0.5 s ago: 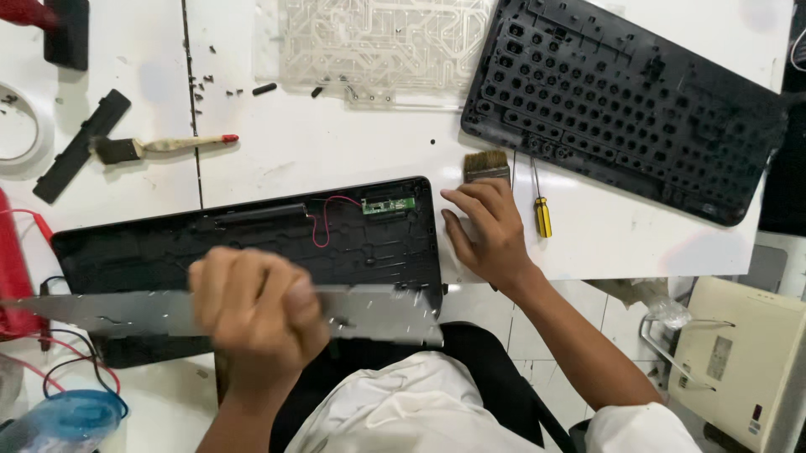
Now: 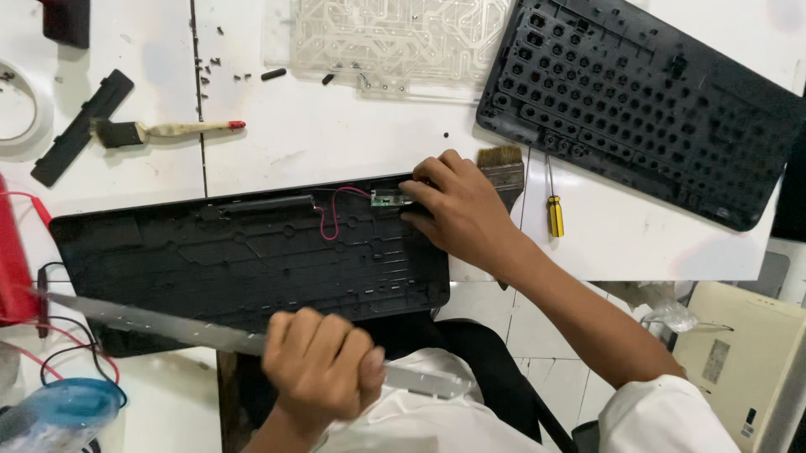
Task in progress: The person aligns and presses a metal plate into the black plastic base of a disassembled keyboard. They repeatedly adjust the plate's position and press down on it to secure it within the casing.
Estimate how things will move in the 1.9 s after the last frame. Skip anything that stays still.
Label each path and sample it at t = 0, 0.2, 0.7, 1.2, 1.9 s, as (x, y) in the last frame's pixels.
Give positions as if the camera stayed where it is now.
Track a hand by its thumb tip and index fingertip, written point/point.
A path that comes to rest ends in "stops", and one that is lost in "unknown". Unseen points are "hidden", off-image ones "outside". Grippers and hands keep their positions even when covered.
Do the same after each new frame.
silver metal keyboard plate: (252, 345) (252, 304) (256, 292) (257, 292) (249, 318)
small green circuit board with wires: (395, 199) (394, 202) (387, 173) (374, 141) (377, 143)
left hand: (380, 358)/(355, 361) (404, 274)/(381, 289) (405, 252)/(385, 254) (410, 252)/(378, 263) (433, 309)/(385, 318)
right hand: (403, 215)/(405, 188) (411, 214)/(406, 191) (408, 178)/(404, 166) (384, 140)/(379, 139) (352, 228)/(349, 205)

